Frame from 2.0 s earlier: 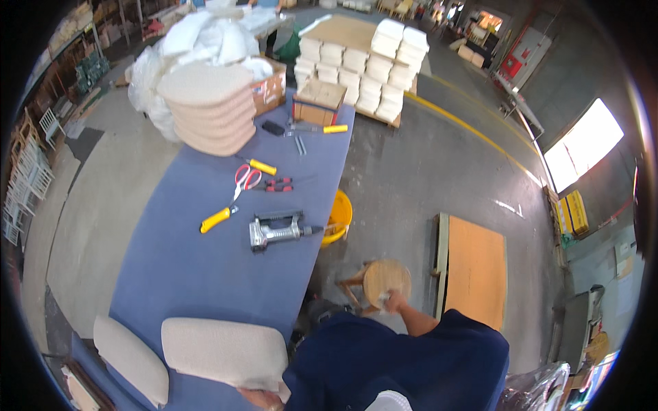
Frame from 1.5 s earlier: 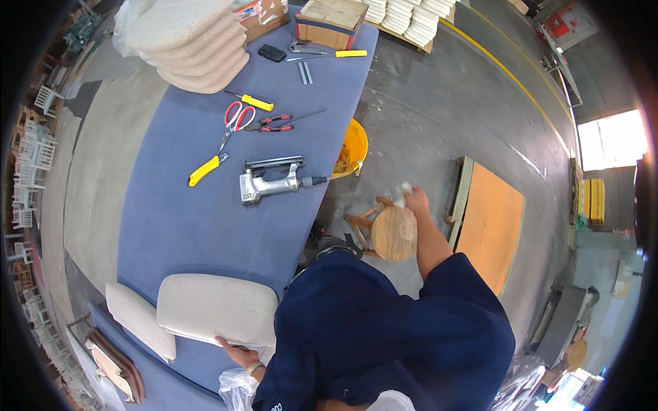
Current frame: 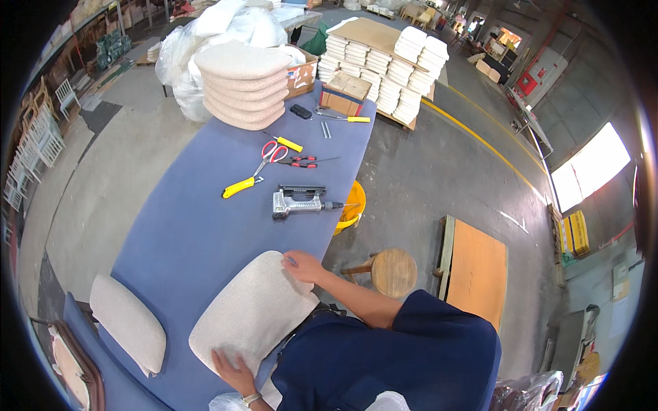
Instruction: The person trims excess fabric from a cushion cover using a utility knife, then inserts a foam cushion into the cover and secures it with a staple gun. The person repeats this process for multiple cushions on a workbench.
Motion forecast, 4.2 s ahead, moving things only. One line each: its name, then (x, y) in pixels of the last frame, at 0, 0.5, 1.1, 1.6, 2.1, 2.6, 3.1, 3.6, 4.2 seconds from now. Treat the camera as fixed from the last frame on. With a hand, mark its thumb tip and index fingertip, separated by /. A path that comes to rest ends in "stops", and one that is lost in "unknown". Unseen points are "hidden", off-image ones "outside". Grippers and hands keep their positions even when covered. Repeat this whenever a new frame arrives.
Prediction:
beige upholstered cushion: (253, 314) (253, 320) (224, 306) (232, 307) (237, 313) (239, 311) (238, 313) (239, 311) (249, 316)
left hand: (240, 356)/(220, 348) (196, 348)/(204, 351) (225, 363)/(215, 363) (230, 355)/(226, 356) (227, 374)/(232, 370) (228, 378)/(233, 373) (231, 384)/(236, 372) (232, 383)/(236, 372) (240, 387)/(240, 372)
right hand: (282, 265)/(285, 257) (267, 256)/(278, 256) (224, 214)/(227, 218) (222, 226)/(229, 226) (229, 231)/(233, 237) (233, 227)/(234, 240) (233, 225)/(237, 243) (235, 224)/(236, 242) (241, 229)/(236, 246)

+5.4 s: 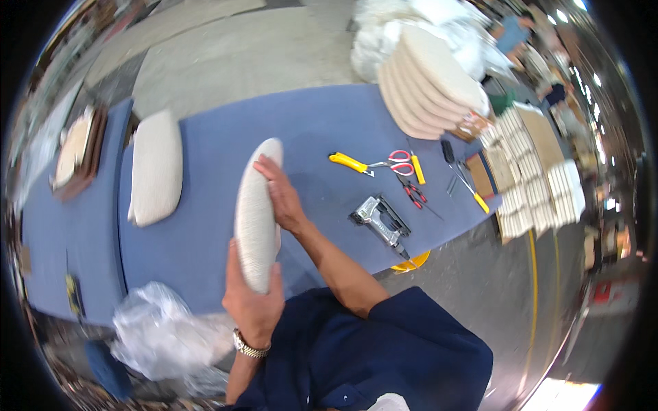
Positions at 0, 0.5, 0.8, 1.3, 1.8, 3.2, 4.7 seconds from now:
beige upholstered cushion: (257, 216) (249, 247) (260, 238) (355, 54) (362, 107) hidden (355, 106)
beige cushion with loose cover edge: (156, 169) (156, 169) (156, 169) (156, 169) (156, 169) (160, 177) (208, 282)
left hand: (273, 270)/(233, 243) (209, 290)/(218, 280) (227, 279)/(239, 283) (312, 114)/(308, 112) (355, 136)/(337, 126) (215, 273)/(223, 273) (251, 291)/(210, 265)
right hand: (270, 182)/(259, 164) (278, 267)/(268, 274) (273, 283)/(282, 257) (385, 136)/(393, 120) (386, 159)/(382, 155) (190, 180)/(203, 186) (247, 197)/(233, 183)

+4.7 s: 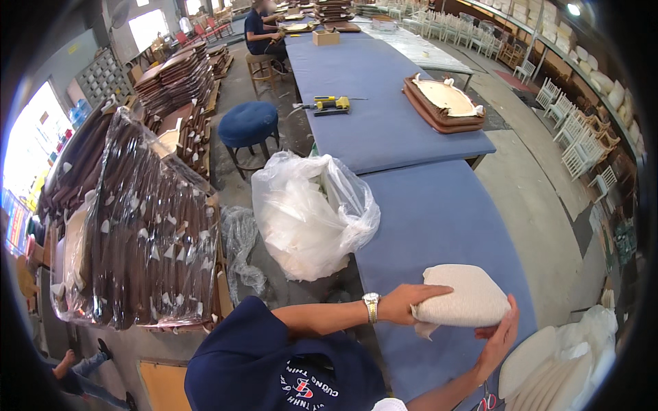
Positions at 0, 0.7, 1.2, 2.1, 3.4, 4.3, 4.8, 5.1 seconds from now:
beige cushion with loose cover edge: (462, 296) (466, 201) (421, 222) (522, 272) (490, 279) (485, 287) (478, 283) (476, 270)
left hand: (424, 321)/(451, 288) (453, 222)/(457, 190) (382, 223)/(388, 198) (491, 294)/(500, 265) (530, 352)/(559, 329) (422, 230)/(419, 215) (305, 129)/(365, 71) (385, 178)/(388, 182)
right hand: (510, 312)/(510, 297) (493, 227)/(486, 226) (481, 252)/(469, 249) (516, 249)/(511, 261) (541, 264)/(531, 269) (549, 276)/(537, 281) (548, 276)/(537, 280) (547, 265)/(533, 272)

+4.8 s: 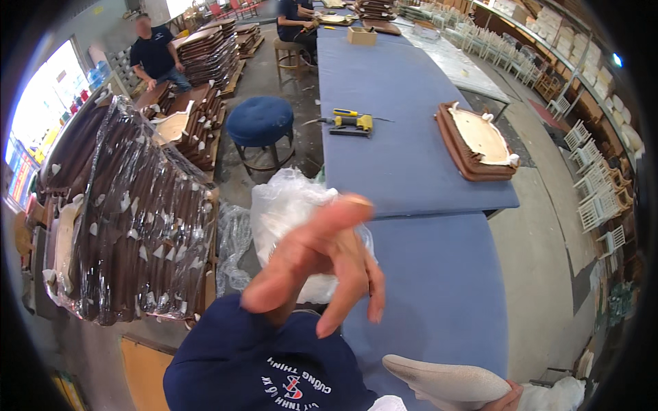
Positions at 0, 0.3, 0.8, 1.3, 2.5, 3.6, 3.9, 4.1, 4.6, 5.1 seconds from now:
beige cushion with loose cover edge: (448, 382) (447, 379) (442, 383) (437, 400) (396, 373) stops
left hand: (255, 286)/(373, 209) (385, 247)/(389, 247) (393, 349)/(421, 329) (382, 374)/(403, 361) (373, 379)/(394, 358) stops
right hand: (519, 388)/(509, 384) (521, 384)/(508, 379) (512, 397)/(500, 391) outside (454, 395)/(443, 389) (455, 389)/(449, 382) (453, 388)/(454, 381) (453, 389)/(455, 380) (453, 392)/(455, 381) (454, 395)/(456, 383)

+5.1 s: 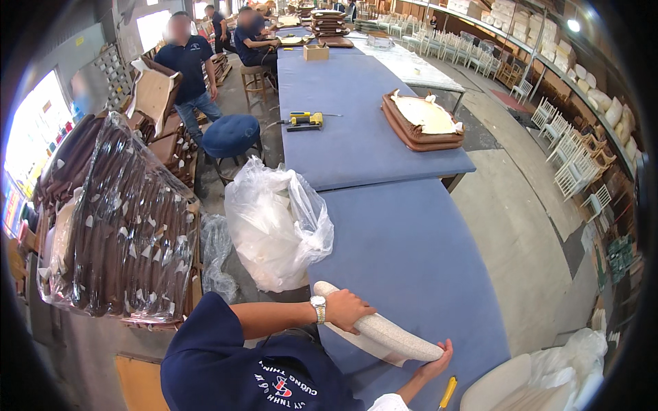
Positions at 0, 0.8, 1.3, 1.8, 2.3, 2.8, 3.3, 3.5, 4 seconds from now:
beige cushion with loose cover edge: (378, 331) (375, 329) (379, 331) (378, 325) (375, 330) (368, 322) (382, 330) (379, 332) (399, 315)
left hand: (355, 334)/(373, 310) (355, 332)/(370, 310) (356, 333)/(373, 311) (370, 216)/(401, 192) (385, 166)/(382, 135) (419, 364)/(432, 339) (388, 349)/(405, 327) (331, 315)/(341, 296) (423, 341)/(434, 306)
right hand: (450, 352)/(449, 341) (449, 353)/(449, 343) (450, 352)/(450, 342) (453, 349)/(450, 343) (452, 354)/(447, 349) (454, 343)/(435, 343) (460, 340)/(445, 342) (461, 343)/(446, 342) (453, 343)/(428, 338)

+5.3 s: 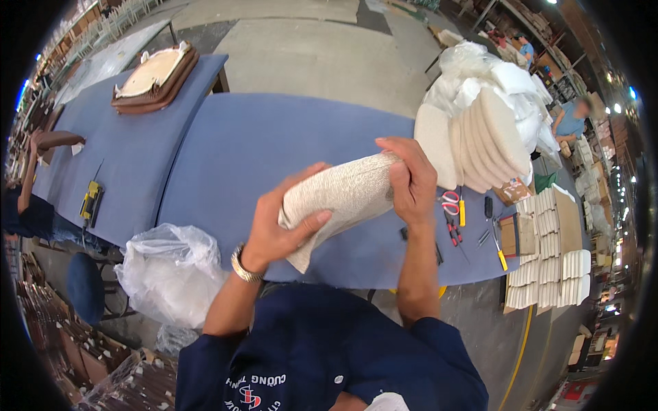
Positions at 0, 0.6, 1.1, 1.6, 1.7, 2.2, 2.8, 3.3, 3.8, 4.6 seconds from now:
beige cushion with loose cover edge: (339, 198) (308, 227) (312, 234) (324, 232) (322, 231) (319, 232) (324, 232) (326, 227) (327, 224) (323, 199)
left hand: (330, 212)/(320, 164) (319, 191)/(314, 162) (313, 176)/(312, 155) (326, 178)/(316, 155) (323, 175)/(313, 151) (320, 172)/(311, 149) (333, 176)/(322, 154) (334, 170)/(324, 149) (338, 173)/(330, 150) (270, 250)/(264, 247)
right hand: (387, 159)/(379, 142) (342, 176)/(340, 160) (323, 163)/(318, 152) (331, 159)/(322, 152) (328, 156)/(320, 149) (323, 157)/(319, 149) (330, 151)/(344, 157) (334, 142)/(345, 152) (340, 148)/(340, 150) (338, 112)/(341, 115)

